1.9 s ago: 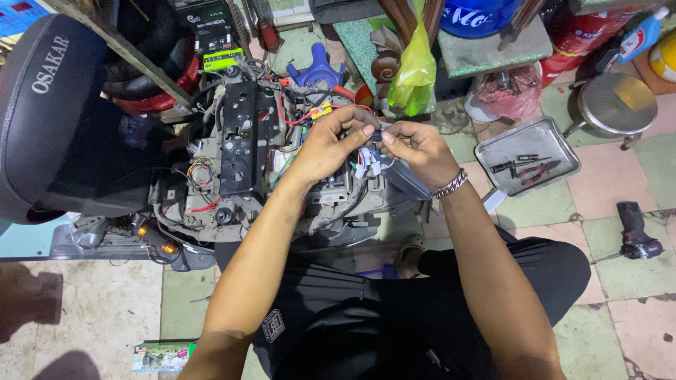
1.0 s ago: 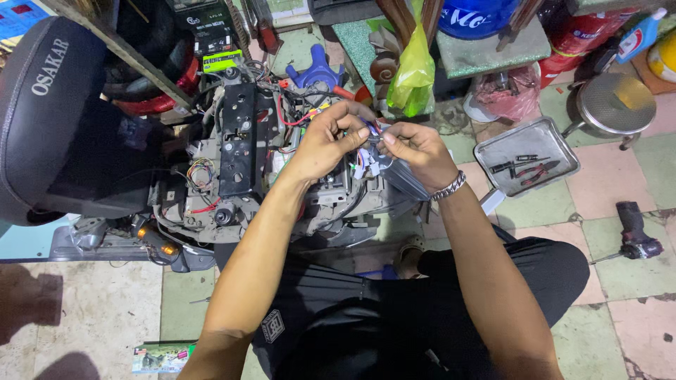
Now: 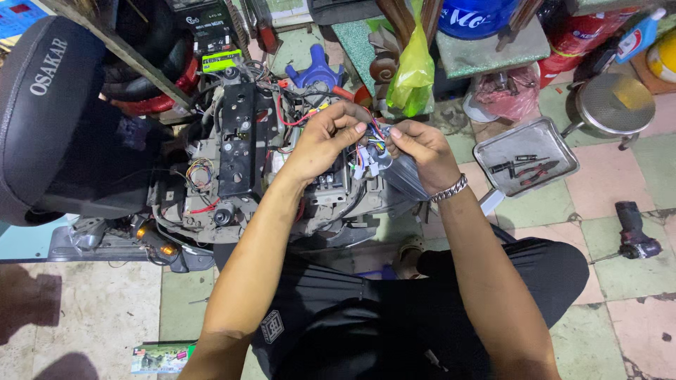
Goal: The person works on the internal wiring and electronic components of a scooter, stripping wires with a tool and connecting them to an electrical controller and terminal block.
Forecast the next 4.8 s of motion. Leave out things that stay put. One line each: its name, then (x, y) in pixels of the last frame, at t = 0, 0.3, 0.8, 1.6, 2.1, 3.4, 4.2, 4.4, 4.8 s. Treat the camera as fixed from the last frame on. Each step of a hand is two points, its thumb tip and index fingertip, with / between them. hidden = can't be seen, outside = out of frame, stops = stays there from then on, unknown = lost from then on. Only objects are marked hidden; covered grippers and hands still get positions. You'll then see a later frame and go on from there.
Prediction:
left hand: (363, 127)/(367, 121) (364, 128)/(367, 123) (366, 130)/(368, 122) (366, 132)/(369, 123) (367, 133)/(370, 124) (370, 137)/(372, 130) (374, 148)/(373, 137) stops

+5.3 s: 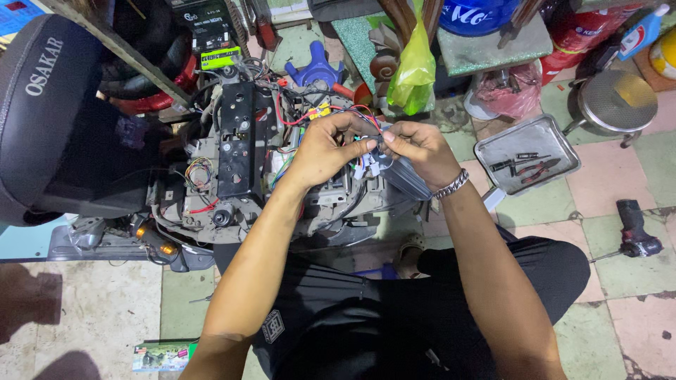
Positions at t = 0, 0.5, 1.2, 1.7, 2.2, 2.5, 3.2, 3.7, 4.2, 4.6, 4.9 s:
multicolored wire bundle with connectors: (374, 152) (374, 152) (374, 152) (373, 143) (361, 131) (360, 135) (353, 128) (340, 124) stops
red wire with yellow sleeves: hidden hidden hidden hidden (290, 200) (286, 186) (277, 190) (277, 221) (275, 219) (292, 211) (295, 202)
left hand: (375, 148)/(374, 136) (375, 147)/(373, 137) (374, 145)/(372, 137) (364, 128)/(368, 109) (281, 171)/(283, 165) (294, 206)/(295, 197) (284, 210)/(280, 200) (295, 237)/(290, 219) (289, 233)/(287, 219) (274, 176)/(271, 155) (314, 154)/(299, 117)
right hand: (387, 137)/(381, 143) (387, 137)/(382, 143) (388, 136)/(380, 141) (400, 132)/(388, 137) (410, 128)/(408, 123) (363, 105)/(361, 98) (385, 106)/(378, 90) (367, 183)/(368, 175) (312, 199)/(305, 191) (331, 185)/(327, 178) (344, 172)/(338, 168)

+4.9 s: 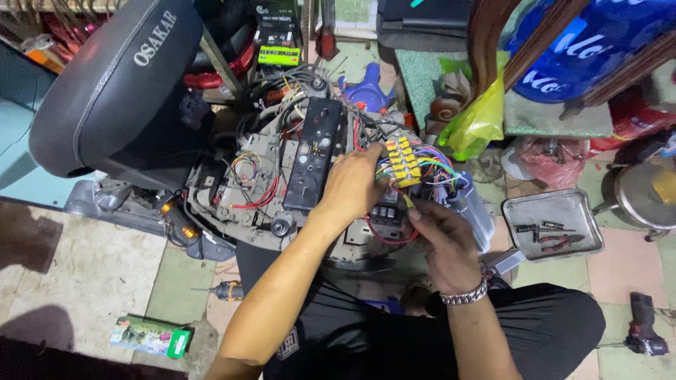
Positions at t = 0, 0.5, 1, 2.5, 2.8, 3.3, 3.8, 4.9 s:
silver motor controller box: (471, 211) (471, 211) (471, 211) (462, 209) (474, 175) (468, 156) (476, 158) (472, 159)
multicolored wire bundle with connectors: (436, 167) (436, 167) (436, 167) (429, 178) (426, 147) (410, 129) stops
yellow terminal block: (402, 161) (402, 161) (402, 161) (402, 161) (387, 149) (376, 144) stops
red wire with yellow sleeves: (393, 242) (384, 255) (383, 258) (359, 263) stops
left hand: (386, 188)/(382, 150) (372, 184)/(360, 154) (337, 169)/(344, 164) (336, 176)/(338, 164) (333, 174)/(334, 165) (401, 205)/(410, 178) (409, 167)/(406, 160) (464, 203)/(473, 186)
right hand: (417, 215)/(408, 207) (401, 228)/(395, 215) (398, 230)/(393, 214) (438, 231)/(463, 181) (449, 201)/(491, 146) (438, 167)/(465, 134) stops

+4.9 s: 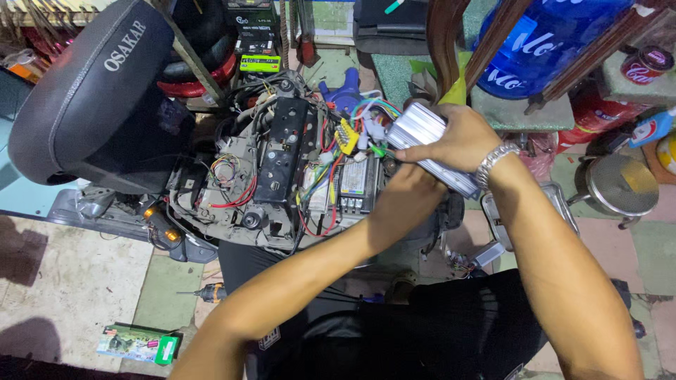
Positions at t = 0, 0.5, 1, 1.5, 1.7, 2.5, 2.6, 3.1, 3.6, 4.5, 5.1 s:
silver motor controller box: (433, 148) (430, 190) (429, 166) (448, 165) (436, 173) (430, 189) (434, 190) (443, 187) (454, 184) (439, 186) (439, 186)
multicolored wire bundle with connectors: (373, 120) (393, 143) (386, 144) (402, 154) (405, 155) (396, 156) (397, 154) (373, 141) (382, 147) (396, 163) (395, 158)
yellow terminal block: (346, 136) (361, 144) (352, 146) (367, 127) (366, 135) (365, 149) (366, 147) (338, 143) (346, 151) (363, 152) (363, 152)
black cable with white plug: hidden (378, 283) (356, 214) (371, 182) (377, 169) (369, 202) (369, 202) (345, 199) (355, 202) (355, 223) (354, 202)
left hand: (432, 192)/(440, 175) (369, 297)/(385, 276) (364, 207)/(359, 178) (383, 166)/(382, 121) (380, 175)/(382, 149) (357, 205)/(369, 174) (359, 203)/(368, 169) (350, 188)/(343, 159) (366, 198)/(350, 176) (368, 224)/(363, 202) (354, 208)/(353, 192)
right hand: (403, 157)/(430, 121) (409, 194)/(432, 160) (410, 196)/(438, 143) (429, 191)/(457, 143) (415, 202)/(453, 155) (408, 205)/(406, 145) (414, 200)/(406, 147) (411, 168)/(384, 146) (432, 176)/(395, 155) (385, 212)/(376, 196) (375, 203)/(376, 192)

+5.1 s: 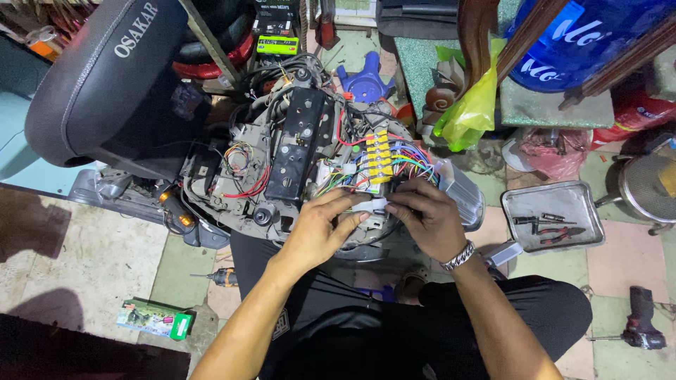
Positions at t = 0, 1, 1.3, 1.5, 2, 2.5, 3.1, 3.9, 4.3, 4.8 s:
multicolored wire bundle with connectors: (412, 164) (413, 167) (413, 168) (411, 166) (416, 176) (402, 172) (409, 180) (417, 178) stops
thin cable with black plug: hidden hidden hidden hidden (352, 220) (391, 207) (398, 189) (418, 182) (420, 188) (421, 187)
left hand: (366, 216)/(365, 198) (371, 222)/(374, 206) (368, 222)/(371, 207) (370, 224)/(372, 210) (365, 225)/(360, 212) (405, 209)/(397, 200) (399, 192)/(398, 180) (416, 190)/(419, 176) (415, 192)/(424, 183) (418, 195)/(422, 186)
right hand: (388, 210)/(390, 198) (389, 218)/(387, 209) (388, 219)/(388, 209) (388, 220)/(386, 209) (457, 200)/(447, 179) (407, 195)/(398, 176) (423, 189)/(423, 176) (438, 187)/(434, 188) (436, 193)/(434, 193) (430, 197)/(428, 196)

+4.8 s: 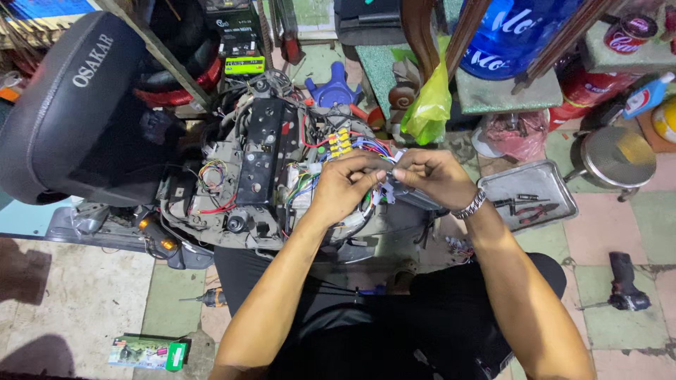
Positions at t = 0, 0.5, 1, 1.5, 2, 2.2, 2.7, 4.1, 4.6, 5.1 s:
right hand: (397, 176)/(396, 176) (399, 163)/(396, 166) (398, 162)/(394, 166) (398, 160)/(395, 165) (397, 162)/(396, 167) (398, 161)/(396, 168) (398, 161)/(395, 166) (420, 157)/(417, 165) (415, 159)/(410, 164) (414, 159)/(408, 166)

